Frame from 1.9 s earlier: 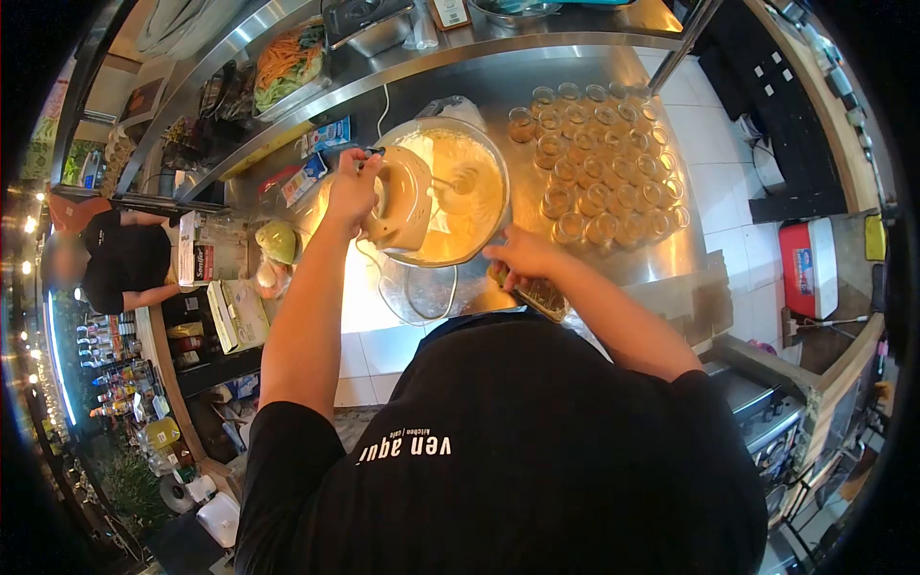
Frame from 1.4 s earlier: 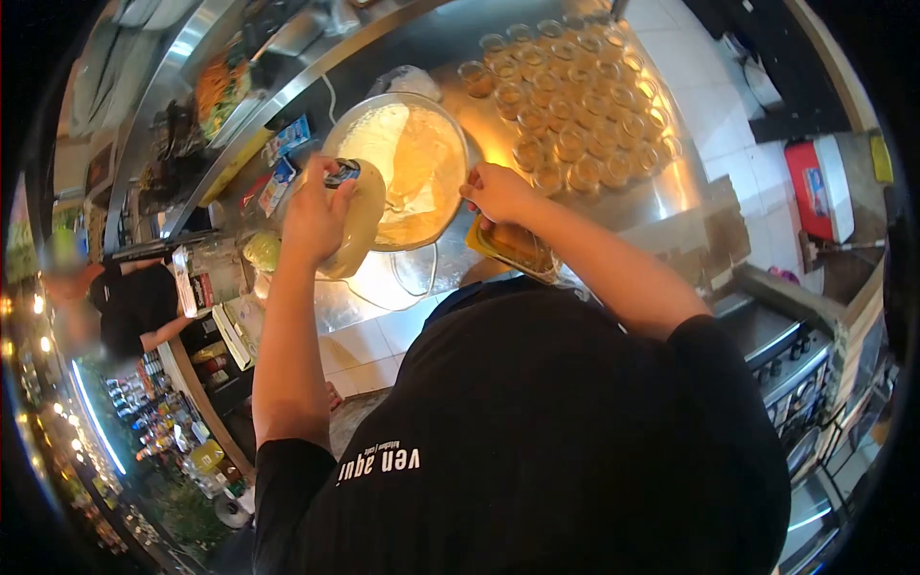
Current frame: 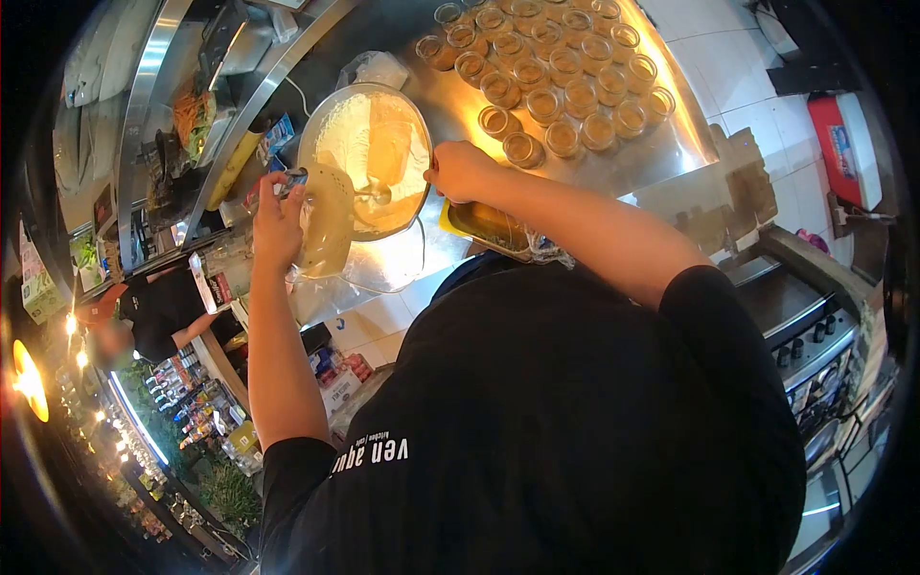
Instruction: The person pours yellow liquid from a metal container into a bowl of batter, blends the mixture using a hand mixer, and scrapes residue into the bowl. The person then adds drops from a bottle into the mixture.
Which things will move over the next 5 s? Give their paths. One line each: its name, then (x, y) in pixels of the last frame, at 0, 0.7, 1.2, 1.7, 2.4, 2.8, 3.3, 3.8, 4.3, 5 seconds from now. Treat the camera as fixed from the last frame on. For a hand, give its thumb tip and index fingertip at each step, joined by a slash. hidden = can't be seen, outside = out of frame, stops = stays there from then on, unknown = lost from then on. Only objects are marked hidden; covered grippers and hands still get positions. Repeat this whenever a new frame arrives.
cream electric hand mixer: (325, 218) (329, 160) (333, 211) (329, 199) (337, 198) (319, 221) (335, 167) (314, 230) (336, 232) (342, 173)
left hand: (298, 185)/(286, 182) (303, 138)/(289, 132) (316, 185)/(301, 175) (310, 174)/(294, 168) (319, 170)/(301, 164) (298, 197)/(283, 191) (312, 147)/(295, 137) (293, 216)/(275, 208) (314, 218)/(296, 207) (326, 145)/(304, 139)
right hand: (424, 178)/(441, 182) (428, 171)/(443, 171) (425, 175)/(438, 188) (425, 173)/(437, 181) (442, 179)/(456, 174) (540, 193)/(546, 185) (575, 222)/(580, 217) (604, 236)/(607, 233) (624, 245)/(628, 242) (630, 259)/(635, 258)

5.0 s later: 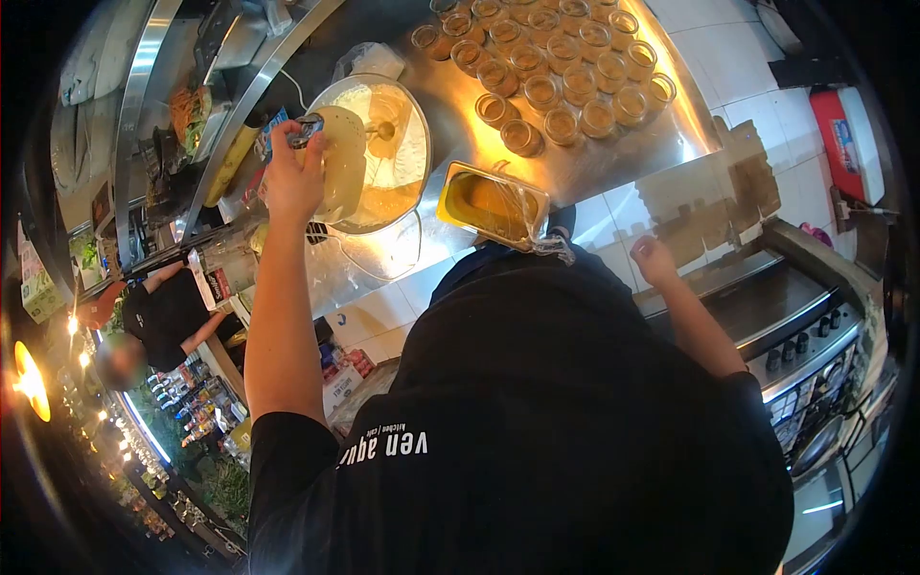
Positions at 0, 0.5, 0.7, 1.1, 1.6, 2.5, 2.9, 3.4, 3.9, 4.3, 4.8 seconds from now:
cream electric hand mixer: (336, 162) (328, 163) (335, 175) (332, 174) (332, 171) (319, 212) (313, 164) (341, 191) (329, 187) (320, 193) (309, 196)
left hand: (320, 135)/(297, 130) (294, 138)/(284, 141) (293, 149)/(286, 150) (295, 151)/(286, 152) (309, 153)/(291, 148) (300, 187)/(282, 180) (294, 155)/(276, 148) (320, 169)/(302, 158) (305, 163)/(304, 160) (290, 166)/(296, 165) (284, 178)/(294, 173)
right hand: (633, 250)/(638, 249) (636, 253)/(640, 251) (635, 253)/(639, 252) (635, 252)/(640, 252) (633, 251)/(638, 252) (632, 263)/(637, 261) (634, 258)/(639, 256) (628, 269)/(633, 268) stops

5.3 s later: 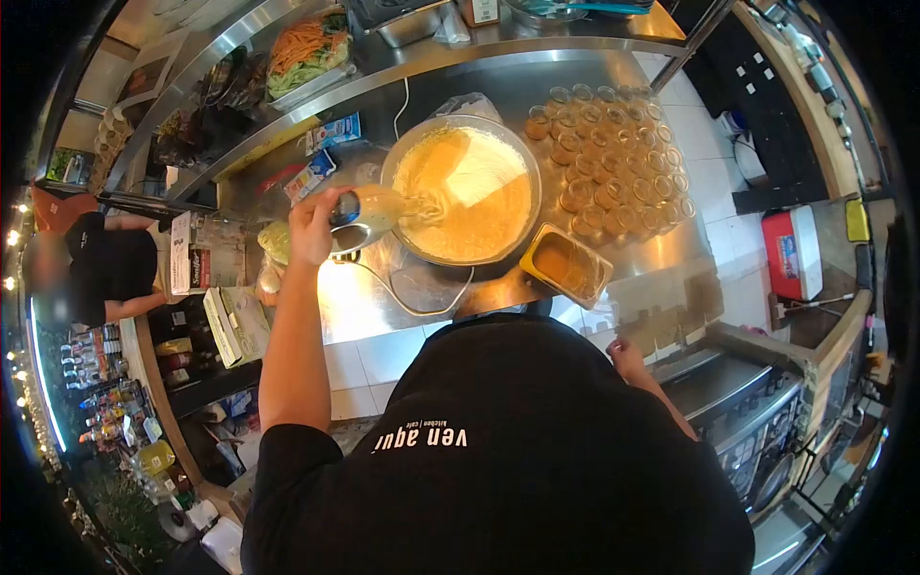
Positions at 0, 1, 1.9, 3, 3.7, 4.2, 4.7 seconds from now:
rectangular metal container: (566, 266) (566, 266) (590, 281) (423, 161) (450, 178) (482, 159) (678, 96)
clear plastic wrap: (599, 305) (591, 299) (622, 297) (772, 73) (712, 118) hidden hidden
left hand: (333, 191)/(352, 191) (303, 210)/(326, 197) (587, 260)/(582, 252) (406, 171)/(391, 192) (456, 185)/(462, 199) (484, 167)/(490, 187) (674, 66)/(661, 79)
right hand: (607, 350)/(612, 348) (594, 299)/(595, 304) (628, 304)/(615, 314) unknown

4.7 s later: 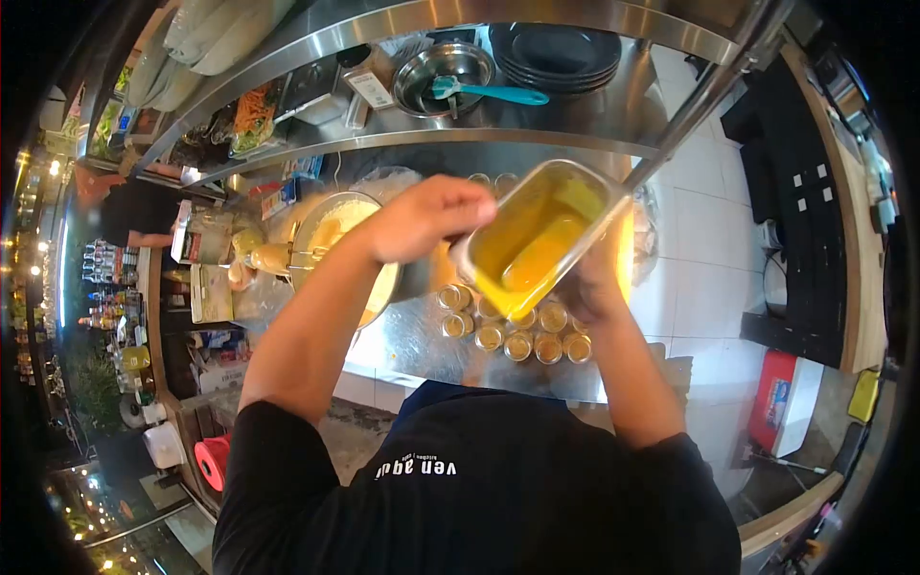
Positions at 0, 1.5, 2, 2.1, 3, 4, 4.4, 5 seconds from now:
rectangular metal container: (540, 237) (309, 229) (317, 204) (317, 200) (312, 200) (338, 198) (349, 208) (340, 161)
teal spatula: (489, 92) (261, 209) (272, 210) (285, 216) hidden (245, 210) hidden hidden
left hand: (492, 210)/(474, 225) (209, 255)/(209, 240) (219, 255)/(221, 235) (229, 258)/(235, 239) (219, 260)/(221, 250) (201, 248)/(202, 237) (195, 263)/(198, 254) (185, 277)/(184, 266)
right hand: (576, 246)/(556, 208) (282, 264)/(285, 191) (310, 242)/(282, 175) (315, 235)/(279, 175) (301, 251)/(277, 179) (307, 245)/(322, 144) (305, 212)/(326, 154) (312, 218)/(330, 163)

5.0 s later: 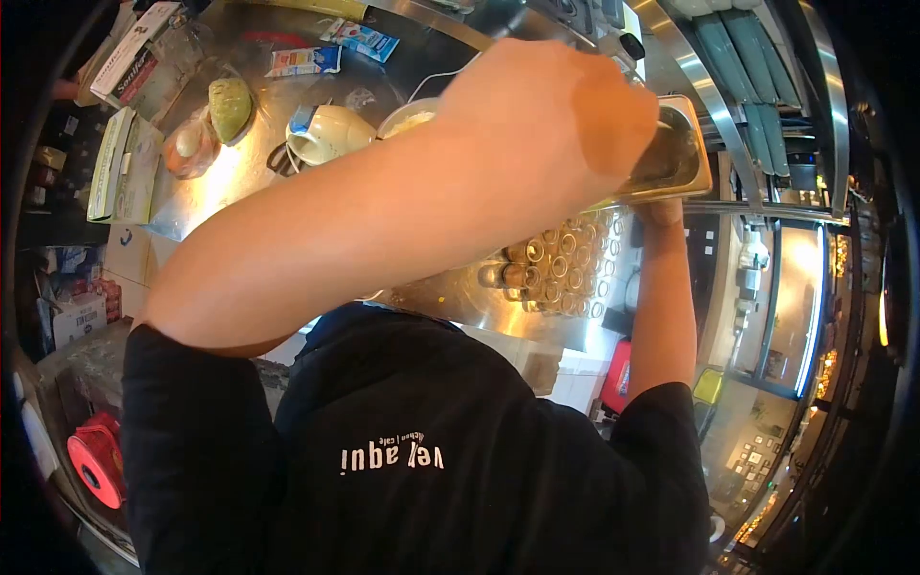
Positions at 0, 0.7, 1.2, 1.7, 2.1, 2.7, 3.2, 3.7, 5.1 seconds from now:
rectangular metal container: (664, 151) (622, 142) (586, 137) (550, 130) (540, 131) (538, 136) (546, 129) (534, 148) (522, 172)
teal spatula: hidden hidden hidden hidden hidden (464, 144) (448, 155) (449, 175) (486, 147)
left hand: (610, 139)/(613, 121) (656, 155)/(638, 145) (525, 129)/(542, 131) (464, 143)/(498, 137) (452, 138)/(489, 127) (412, 146)/(424, 134) (404, 165)/(408, 159) (414, 172)/(414, 168) (452, 122)/(437, 121)
right hand: (662, 184)/(642, 135) (645, 174)/(650, 122) (591, 177)/(602, 104) (567, 169)/(564, 100) (556, 170)/(550, 98) (549, 168)/(550, 103) (569, 170)/(587, 102) (543, 174)/(545, 117) (530, 217)/(550, 167)

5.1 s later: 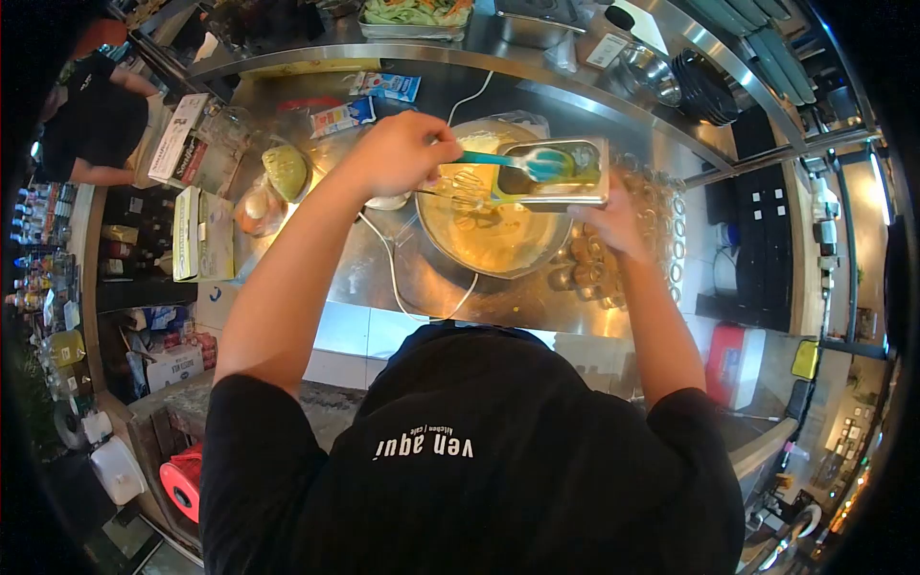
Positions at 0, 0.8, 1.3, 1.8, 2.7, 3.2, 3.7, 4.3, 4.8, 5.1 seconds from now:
rectangular metal container: (552, 172) (422, 213) (285, 252) (306, 238) (309, 229) stops
teal spatula: (500, 160) (270, 250) (237, 249) (254, 267) (260, 259) (255, 261) hidden hidden (296, 260) (296, 260)
left hand: (461, 146)/(453, 148) (392, 240)/(377, 159) (307, 260)/(272, 226) (330, 237)/(290, 228) (331, 233)/(286, 224) (332, 222)/(272, 197) (326, 226)/(269, 202) (332, 224)/(276, 196) (388, 340)/(378, 336) (401, 354)/(406, 349)
right hand: (569, 214)/(578, 161) (429, 259)/(414, 189) (474, 294)/(474, 255) (478, 279)/(500, 248) (784, 413)/(726, 417) (666, 355)/(600, 261) (578, 326)/(566, 270) (559, 322)/(552, 269) (555, 313)/(551, 260) (553, 309)/(546, 260)

